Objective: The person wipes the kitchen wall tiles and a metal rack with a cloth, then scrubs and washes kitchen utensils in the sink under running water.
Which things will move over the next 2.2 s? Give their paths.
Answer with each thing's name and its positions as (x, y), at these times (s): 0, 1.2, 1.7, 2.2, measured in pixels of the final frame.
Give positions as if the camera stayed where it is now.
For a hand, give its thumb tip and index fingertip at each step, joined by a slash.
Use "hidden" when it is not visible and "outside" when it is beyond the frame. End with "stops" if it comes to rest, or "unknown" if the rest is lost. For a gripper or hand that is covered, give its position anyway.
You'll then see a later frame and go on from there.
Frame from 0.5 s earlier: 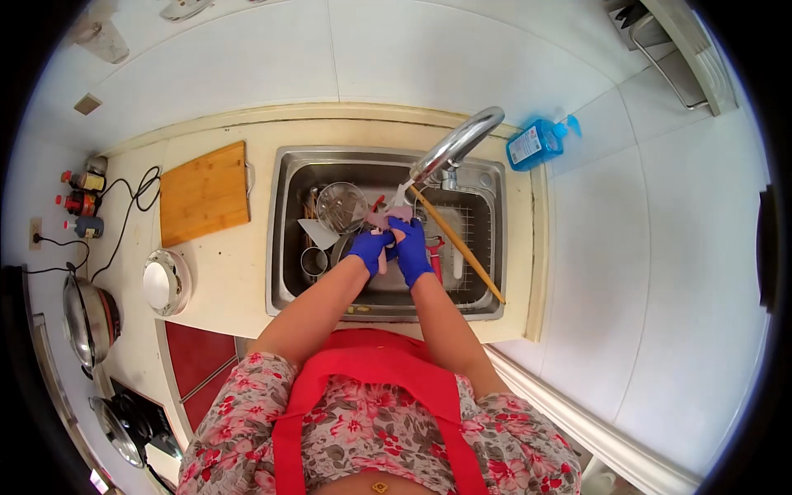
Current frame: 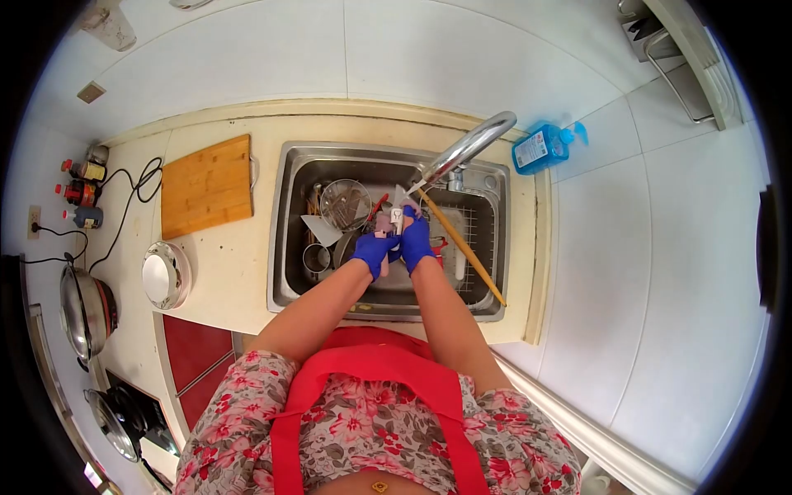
peeler with pale pink handle: (390, 233) (402, 213) stops
pink dishcloth: (401, 215) (429, 261) (429, 261) hidden
left hand: (396, 238)/(393, 236) (405, 220)/(406, 218) (403, 235)/(407, 234) (407, 236)/(403, 234)
right hand: (405, 207)/(400, 209) (420, 212)/(417, 207) (419, 196)/(412, 190) (405, 215)/(398, 210)

